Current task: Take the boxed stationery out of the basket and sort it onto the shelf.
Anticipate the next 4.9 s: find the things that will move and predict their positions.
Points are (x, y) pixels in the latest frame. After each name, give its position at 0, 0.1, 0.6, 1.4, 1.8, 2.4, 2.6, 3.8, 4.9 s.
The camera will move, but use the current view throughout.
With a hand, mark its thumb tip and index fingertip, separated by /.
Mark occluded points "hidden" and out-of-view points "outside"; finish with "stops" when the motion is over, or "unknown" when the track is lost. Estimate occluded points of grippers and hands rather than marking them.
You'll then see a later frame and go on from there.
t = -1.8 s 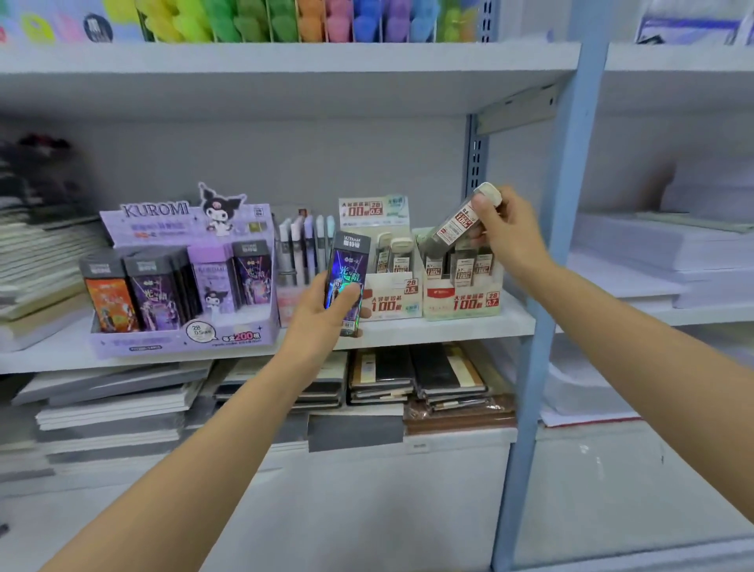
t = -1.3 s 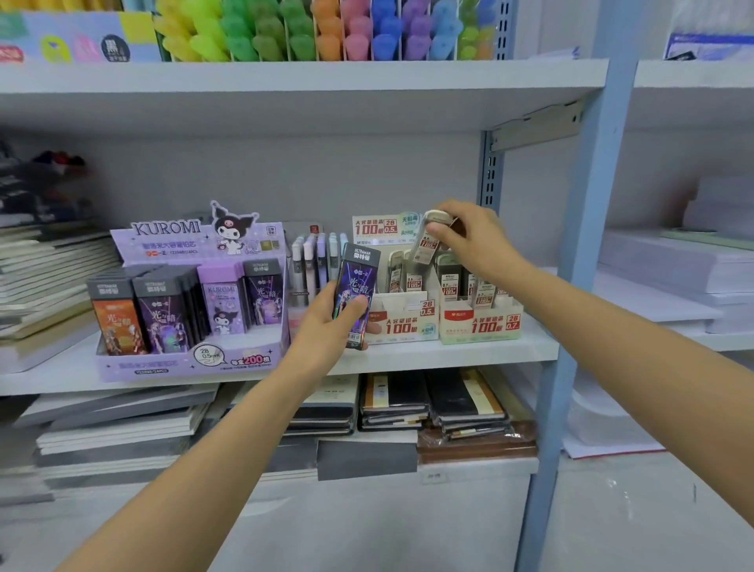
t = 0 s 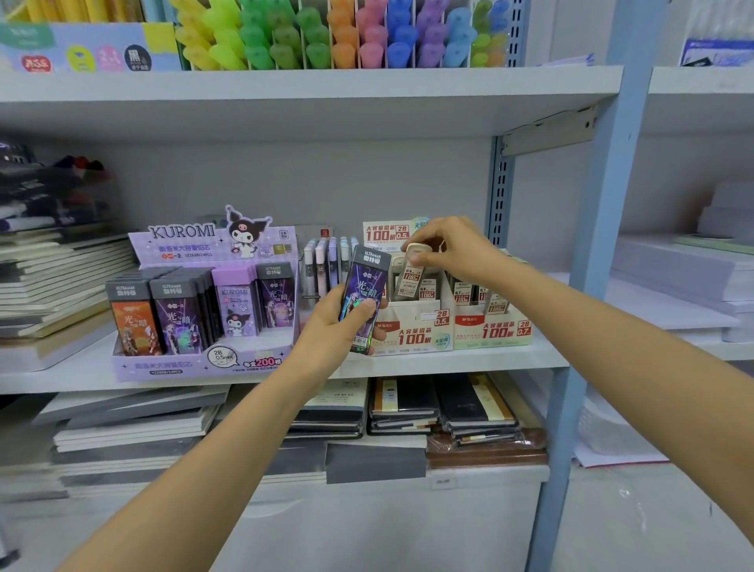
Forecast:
purple holographic lead case with dark cap: (364, 297) (364, 297) (360, 299) (277, 281) (276, 296) (278, 301) (273, 304) hidden hidden
left hand: (371, 297)/(374, 287) (370, 298)/(374, 287) (369, 300)/(372, 285) (237, 401)/(248, 351) (239, 399)/(247, 351) (239, 400)/(249, 350) (247, 402)/(250, 341) outside outside
right hand: (407, 258)/(399, 246) (403, 266)/(399, 249) (362, 271)/(353, 263) (274, 255)/(280, 249) (266, 273)/(270, 264) (274, 280)/(276, 260) (278, 298)/(274, 261) outside outside

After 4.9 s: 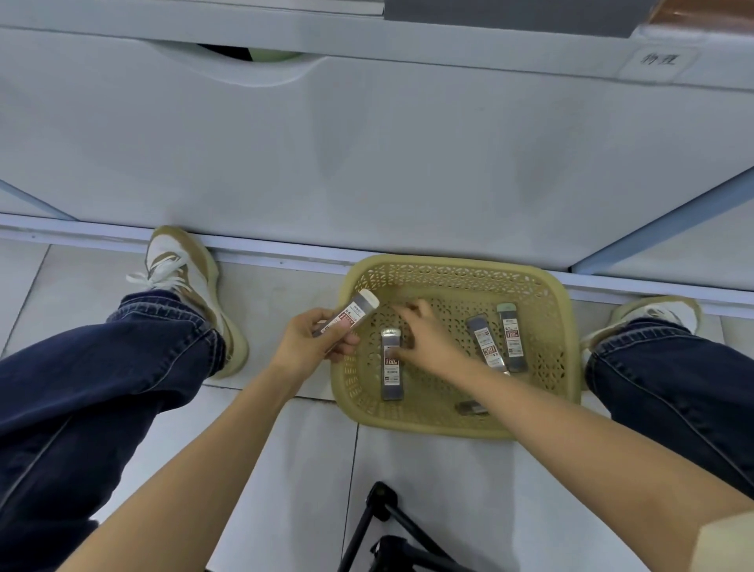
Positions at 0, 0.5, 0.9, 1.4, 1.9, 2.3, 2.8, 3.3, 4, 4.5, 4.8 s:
beige-capped lead case: (348, 315) (377, 302) (431, 318) (432, 325) (426, 321) (406, 311) (404, 294) (425, 241) (390, 198) (298, 168) (337, 126)
green-capped lead case: (391, 363) (409, 338) (432, 346) (431, 347) (420, 351) (405, 346) (406, 336) (437, 326) (408, 388) (341, 316) (361, 307)
beige-capped lead case: (471, 408) (471, 408) (471, 408) (470, 386) (439, 353) (423, 344) (423, 330) (446, 290) (463, 265) (385, 221) (415, 212)
beige-capped lead case: (487, 344) (487, 344) (487, 344) (487, 344) (487, 344) (482, 335) (468, 328) (500, 319) (574, 359) (562, 328) (584, 334)
green-capped lead case: (511, 337) (511, 337) (511, 337) (511, 337) (511, 337) (499, 357) (489, 350) (555, 386) outside outside hidden
left hand: (348, 320)/(348, 320) (379, 311)/(377, 310) (443, 345)/(437, 351) (437, 349)/(436, 350) (435, 357)/(438, 363) (422, 346)/(428, 345) (421, 320)/(431, 325) (476, 311)/(465, 292) (471, 278)/(462, 277) (411, 215)/(407, 198) (433, 224)/(417, 197)
right hand: (388, 352)/(392, 305) (417, 317)/(419, 303) (483, 367)/(480, 352) (487, 374)/(479, 370) (483, 332)/(503, 308) (472, 354)/(493, 333) (449, 330)/(458, 303) (468, 276)/(463, 251) (562, 228)/(557, 170) (525, 273)/(538, 275) (565, 239)/(537, 274)

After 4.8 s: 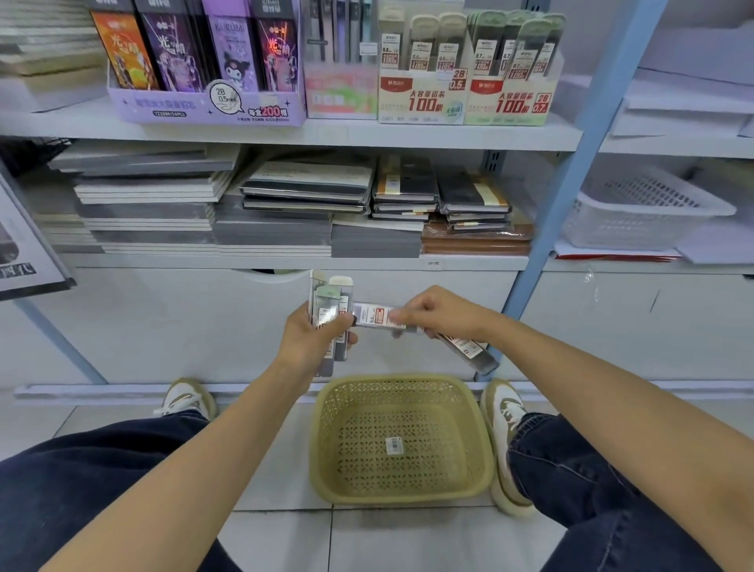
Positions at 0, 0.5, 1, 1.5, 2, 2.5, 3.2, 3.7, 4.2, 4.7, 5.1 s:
beige-capped lead case: (317, 287) (341, 286) (359, 283) (378, 187) outside outside outside outside outside outside (437, 38)
green-capped lead case: (326, 322) (342, 325) (357, 323) (371, 234) (351, 56) (346, 55) (346, 57) (346, 53) (420, 53) (443, 74) (447, 75)
beige-capped lead case: (343, 307) (364, 311) (379, 315) (404, 218) outside outside outside (425, 30) stops
beige-capped lead case: (377, 315) (396, 348) (394, 326) (417, 235) (457, 4) outside outside (424, 18) hidden hidden hidden
green-capped lead case: (468, 348) (451, 352) (448, 339) (488, 243) (530, 47) (473, 40) (489, 23) (484, 46) (478, 19) (539, 11) outside
left hand: (351, 314)/(346, 309) (370, 313)/(369, 312) (381, 315)/(380, 318) (399, 223)/(397, 222) (378, 39)/(385, 38) (372, 40)/(380, 42) (370, 43)/(380, 46) (371, 43)/(381, 43) (468, 56)/(454, 47) (460, 52)/(486, 53) (464, 41)/(470, 43)
right hand: (388, 309)/(395, 331) (380, 325)/(383, 322) (390, 291)/(394, 293) (416, 188)/(415, 186) outside outside outside outside outside outside outside

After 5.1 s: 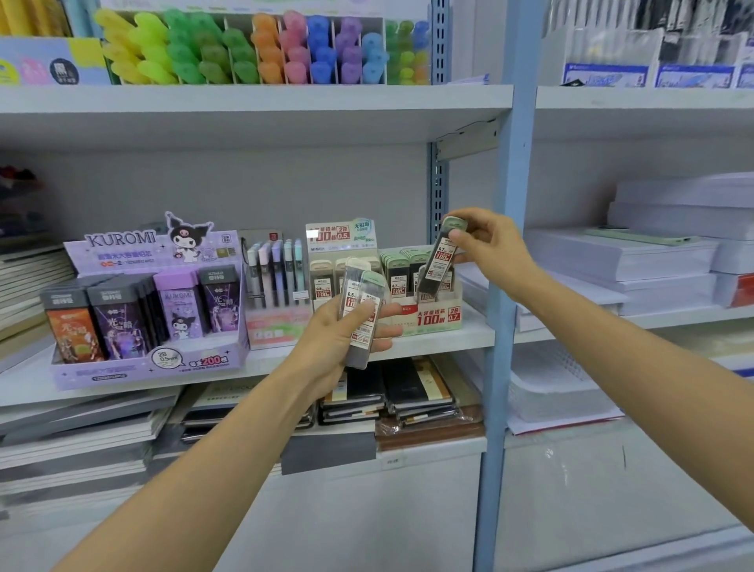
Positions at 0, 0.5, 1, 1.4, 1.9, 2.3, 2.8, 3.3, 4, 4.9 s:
beige-capped lead case: (352, 295) (346, 296) (352, 300) (367, 298) (366, 304) (371, 309) (368, 308) (372, 310) (363, 317) (325, 274)
green-capped lead case: (365, 320) (362, 318) (368, 320) (382, 319) (449, 254) (445, 267) (478, 240) (452, 273) (444, 274) (444, 274)
green-capped lead case: (441, 257) (447, 255) (427, 283) stops
left hand: (373, 298)/(380, 293) (363, 293)/(370, 296) (378, 306)/(377, 302) (395, 307)/(393, 300) (371, 290)/(386, 298) (377, 300)/(384, 296) (374, 299)/(380, 295) (381, 305)/(385, 297) (378, 313)/(370, 304) (315, 344)/(321, 291)
right hand: (454, 233)/(444, 223) (459, 234)/(453, 225) (429, 269)/(426, 258) (414, 270)/(411, 261) (469, 232)/(462, 227) (453, 241)/(449, 234) (486, 211)/(483, 212) (456, 252)/(449, 245) (366, 284)/(359, 272) (333, 253)/(331, 247)

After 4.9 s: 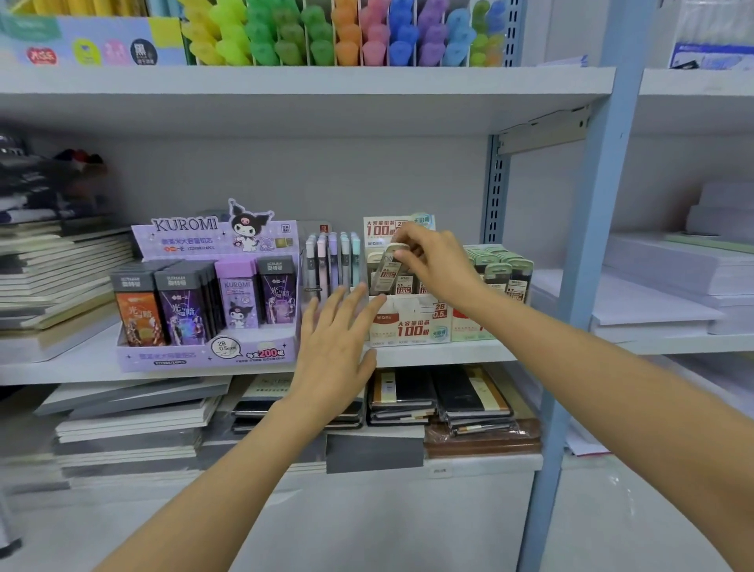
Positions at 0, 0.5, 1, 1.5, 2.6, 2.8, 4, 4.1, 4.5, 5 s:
green-capped lead case: (496, 282) (496, 282) (496, 282) (496, 282) (496, 282) (496, 282) (476, 265) (473, 266) (484, 283) (484, 280)
left hand: (373, 343)/(382, 288) (366, 340)/(379, 286) (273, 361)/(265, 314) (279, 347)/(280, 320) (413, 341)/(428, 298) (448, 335)/(456, 284) (445, 323)/(451, 282) (445, 323)/(451, 284) (444, 326)/(450, 284) (462, 330)/(471, 283)
right hand: (396, 248)/(392, 242) (383, 259)/(379, 249) (321, 314)/(316, 282) (324, 294)/(316, 283) (502, 317)/(503, 293) (496, 307)/(497, 293) (483, 248)/(480, 241) (476, 248)/(472, 237) (467, 258)/(457, 249) (527, 253)/(522, 250)

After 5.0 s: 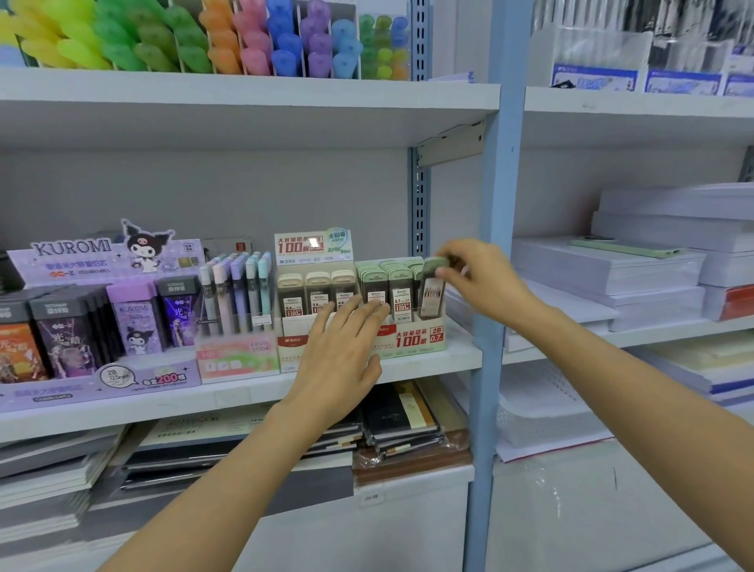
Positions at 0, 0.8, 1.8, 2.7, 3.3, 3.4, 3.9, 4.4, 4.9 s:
left hand: (378, 349)/(385, 300) (377, 349)/(388, 301) (379, 312)/(358, 255) (259, 290)/(232, 248) (105, 314)/(71, 272) (101, 318)/(79, 276) (107, 310)/(84, 266) (211, 346)/(215, 316) (269, 335)/(267, 289)
right hand: (438, 266)/(434, 262) (428, 256)/(421, 242) (426, 279)/(428, 250) (308, 286)/(315, 269) (213, 291)/(222, 249) (219, 285)/(228, 244) (241, 282)/(249, 239) (248, 326)/(245, 312) (316, 286)/(311, 265)

